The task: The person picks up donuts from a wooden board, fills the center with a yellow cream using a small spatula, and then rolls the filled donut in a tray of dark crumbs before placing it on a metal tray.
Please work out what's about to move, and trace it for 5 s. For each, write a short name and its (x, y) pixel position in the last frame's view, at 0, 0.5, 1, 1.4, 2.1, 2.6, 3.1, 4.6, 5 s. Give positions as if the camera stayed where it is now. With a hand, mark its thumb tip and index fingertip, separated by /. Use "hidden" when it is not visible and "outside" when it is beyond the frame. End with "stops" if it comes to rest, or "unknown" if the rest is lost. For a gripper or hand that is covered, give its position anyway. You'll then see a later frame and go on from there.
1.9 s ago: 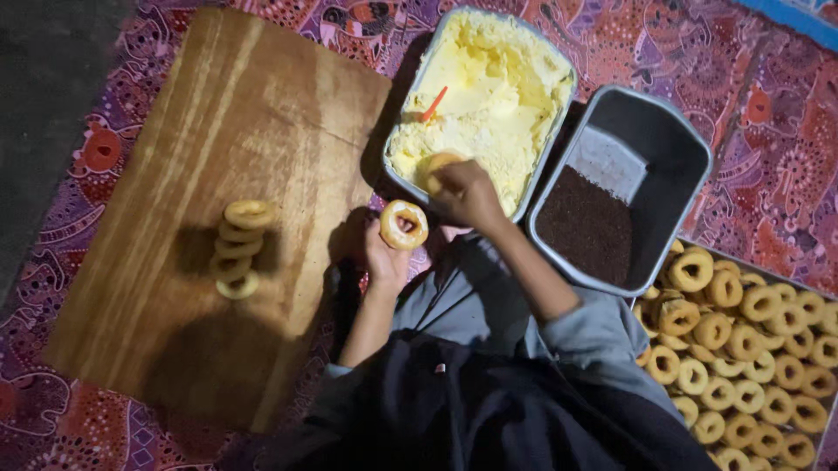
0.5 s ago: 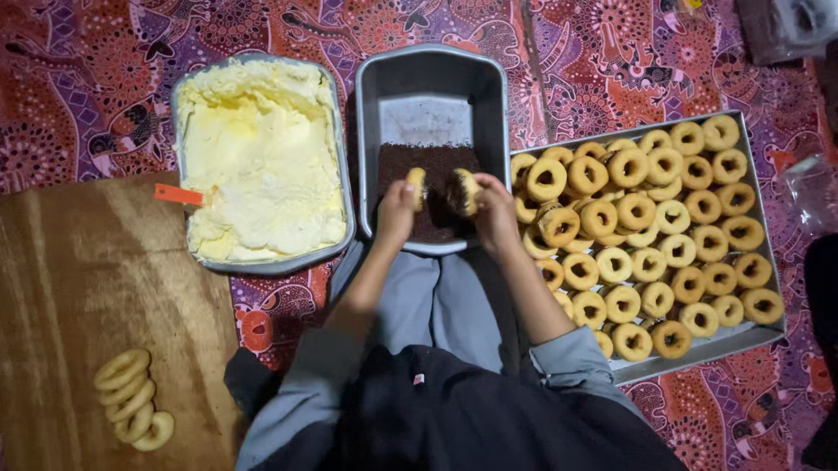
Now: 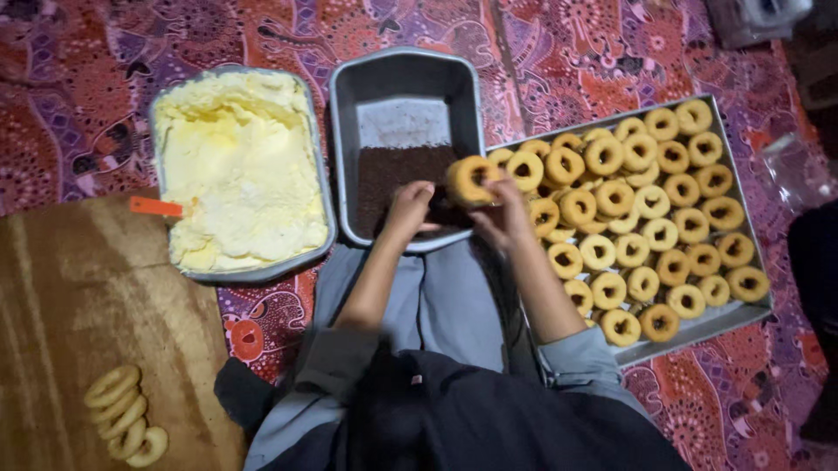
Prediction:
ring donut: (465, 184) (664, 211) hidden hidden hidden hidden hidden hidden hidden
ring donut: (479, 179) (667, 203) (652, 195) (658, 196) stops
ring donut: (111, 386) (111, 386) (112, 381) (243, 310) (229, 240) (211, 277) (224, 304) (446, 196) (551, 262)
ring donut: (114, 404) (114, 404) (194, 361) (262, 324) (261, 303) (244, 301) (232, 294) (434, 204) hidden
left hand: (427, 190)/(416, 177) (319, 277)/(308, 264) (145, 376)/(97, 368) (234, 321)/(241, 300) (230, 313)/(253, 291) (219, 308)/(236, 286) (215, 309)/(230, 285) (417, 199)/(426, 196) (327, 291)/(320, 278)
right hand: (497, 186)/(495, 174) (680, 196)/(670, 195) (632, 201)/(652, 198) (320, 300)/(311, 272) (247, 261)/(237, 250) (242, 284)/(221, 273) (258, 297)/(236, 291) (457, 199)/(461, 182) (561, 263)/(557, 254)

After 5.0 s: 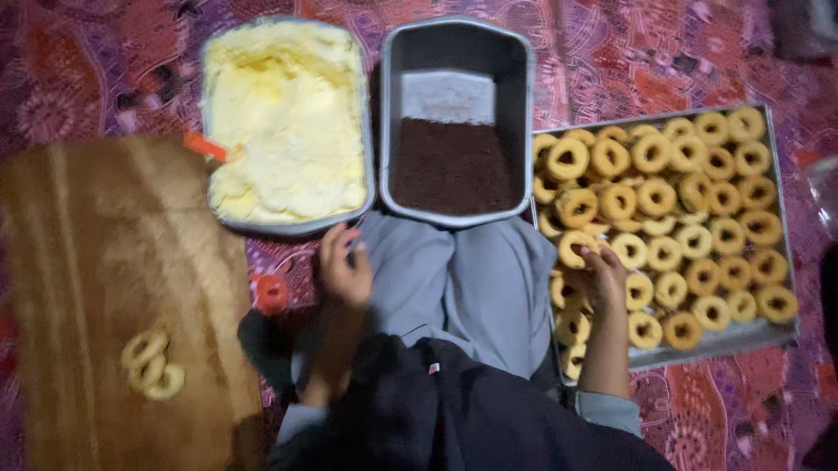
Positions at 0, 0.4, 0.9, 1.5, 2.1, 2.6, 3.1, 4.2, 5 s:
ring donut: (144, 348) (144, 348) (303, 272) (269, 179) (257, 236) (357, 194) (480, 179) (611, 235) (600, 240)
ring donut: (147, 370) (147, 370) (297, 294) (284, 253) (270, 245) (324, 222) (441, 176) (602, 239) hidden
left hand: (359, 249)/(354, 235) (167, 335)/(152, 338) (287, 299)/(279, 271) (257, 261)/(274, 241) (247, 255)/(268, 233) (302, 227)/(315, 210) (441, 181)/(438, 172) (174, 311)/(167, 310) (208, 346)/(196, 354)
right hand: (586, 250)/(583, 242) (587, 239)/(609, 239) (329, 272)/(324, 234) (273, 213)/(263, 189) (280, 234)/(257, 221) (364, 225)/(349, 211) (492, 179)/(487, 168) (619, 237)/(621, 239) (643, 345)/(641, 356)

